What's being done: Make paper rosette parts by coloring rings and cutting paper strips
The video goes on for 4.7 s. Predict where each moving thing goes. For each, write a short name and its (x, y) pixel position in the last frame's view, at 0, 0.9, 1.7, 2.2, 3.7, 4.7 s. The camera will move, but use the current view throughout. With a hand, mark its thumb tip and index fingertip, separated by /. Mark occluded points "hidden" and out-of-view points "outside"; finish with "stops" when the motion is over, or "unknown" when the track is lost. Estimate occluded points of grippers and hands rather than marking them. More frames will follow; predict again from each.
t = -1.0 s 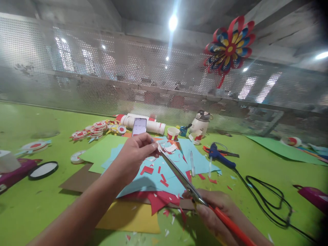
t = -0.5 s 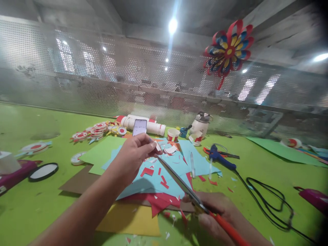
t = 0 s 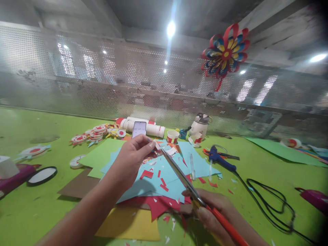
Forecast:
right hand: (197, 208)/(183, 201) (194, 209)/(183, 203) (195, 209)/(183, 206) (194, 209)/(182, 205) (198, 212)/(182, 201) (200, 212)/(188, 220)

